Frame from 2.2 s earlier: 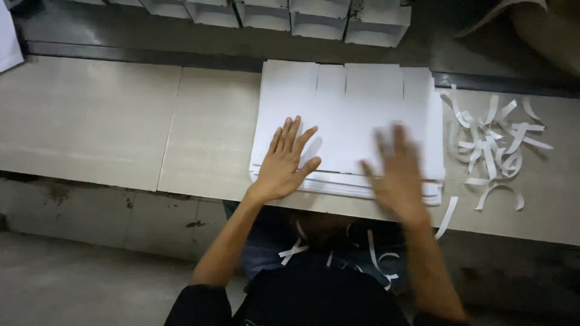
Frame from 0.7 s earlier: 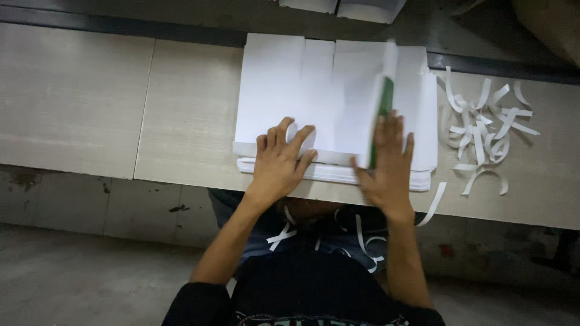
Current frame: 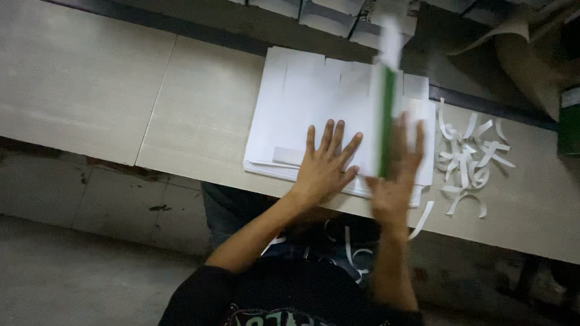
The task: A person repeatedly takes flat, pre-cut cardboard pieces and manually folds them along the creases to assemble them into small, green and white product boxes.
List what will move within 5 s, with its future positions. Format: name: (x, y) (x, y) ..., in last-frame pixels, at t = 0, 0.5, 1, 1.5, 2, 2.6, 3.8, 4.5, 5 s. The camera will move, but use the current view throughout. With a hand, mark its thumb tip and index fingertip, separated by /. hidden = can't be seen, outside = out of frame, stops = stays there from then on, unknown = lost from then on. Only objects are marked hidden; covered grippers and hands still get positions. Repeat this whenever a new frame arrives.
green and white cardboard box: (358, 122) (327, 120) (347, 90) (298, 112) (321, 113) (306, 94) (263, 130) (326, 176) (332, 170)
left hand: (356, 176)/(361, 143) (316, 175)/(314, 169) (345, 175)/(352, 141) (263, 161)/(247, 159) (264, 140)/(266, 103) (327, 178)/(310, 154) (239, 220)/(246, 194) (275, 119)/(296, 129) (275, 113)/(275, 114)
right hand: (368, 172)/(402, 133) (326, 174)/(342, 129) (341, 181)/(347, 153) (307, 173)/(324, 127) (358, 163)/(387, 130) (332, 187)/(332, 178) (437, 184)/(439, 177) (402, 172)/(387, 148) (381, 182)/(381, 159)

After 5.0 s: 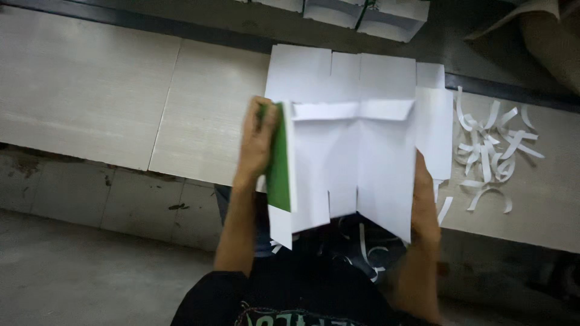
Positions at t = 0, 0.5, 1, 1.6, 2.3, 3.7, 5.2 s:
green and white cardboard box: (340, 168) (372, 185) (343, 173) (340, 173) (342, 171) (345, 144) (345, 130)
left hand: (277, 112)/(278, 113) (316, 113)/(318, 106) (337, 113)/(329, 119) (338, 114)/(331, 121) (339, 115)/(331, 122) (323, 134)/(334, 102) (338, 88)/(317, 80)
right hand: (393, 177)/(392, 153) (417, 171)/(417, 146) (340, 153)/(358, 112) (339, 151)/(347, 120) (344, 117)/(344, 121) (348, 119)/(342, 95) (368, 123)/(394, 72)

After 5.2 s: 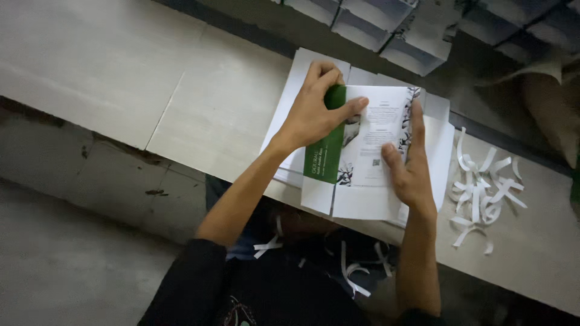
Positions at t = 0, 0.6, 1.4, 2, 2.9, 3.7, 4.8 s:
green and white cardboard box: (362, 149) (360, 168) (363, 176) (397, 162) (347, 142) (409, 138) (410, 137)
left hand: (365, 109)/(344, 96) (346, 128)/(338, 138) (363, 128)/(349, 127) (429, 167)/(410, 94) (308, 50)/(326, 65) (355, 167)/(368, 91) (384, 147)/(362, 104)
right hand: (387, 147)/(419, 104) (400, 149)/(406, 114) (393, 159)/(405, 118) (413, 184)/(449, 126) (413, 160)/(418, 140) (372, 184)/(384, 164) (368, 210)/(418, 179)

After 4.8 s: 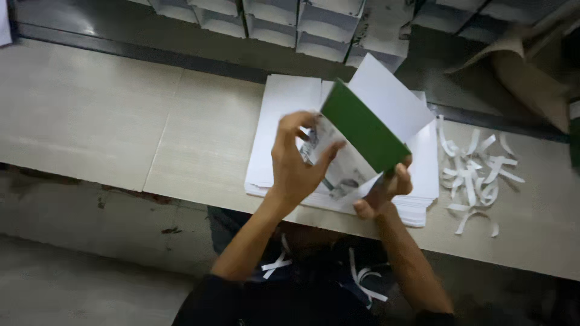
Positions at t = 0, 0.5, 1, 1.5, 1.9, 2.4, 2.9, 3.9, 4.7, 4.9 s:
green and white cardboard box: (367, 136) (336, 122) (360, 147) (350, 148) (350, 148) (328, 162) (314, 163) (321, 160) (365, 177) (367, 178)
white tape backing strip: hidden hidden hidden hidden hidden hidden (343, 164) (360, 169) hidden hidden
left hand: (343, 150)/(312, 114) (334, 163)/(291, 134) (326, 169)/(327, 161) (331, 184)/(331, 150) (332, 184)/(332, 151) (326, 185)/(339, 164) (320, 179)/(338, 158) (322, 176)/(340, 163) (329, 205)/(330, 169) (328, 178)/(325, 151)
right hand: (347, 211)/(387, 173) (335, 218)/(404, 187) (390, 167)/(392, 157) (386, 160)/(384, 154) (368, 174)/(367, 168) (340, 186)/(341, 182) (349, 175)/(343, 172) (375, 174)/(376, 172) (396, 193)/(408, 157) (393, 194)/(407, 157)

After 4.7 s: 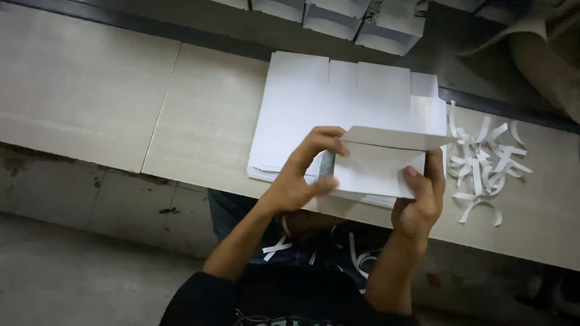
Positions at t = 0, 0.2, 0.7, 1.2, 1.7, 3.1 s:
green and white cardboard box: (379, 165) (380, 166) (379, 167) (376, 174) (367, 169) (375, 167)
left hand: (342, 193)/(344, 155) (341, 165)/(338, 136) (342, 163)/(342, 144) (342, 164)/(345, 147) (331, 166)/(342, 141) (349, 192)/(358, 188)
right hand: (409, 182)/(423, 145) (407, 183)/(423, 145) (407, 179)/(420, 147) (410, 181)/(427, 169) (369, 205)/(386, 182) (408, 199)/(413, 192)

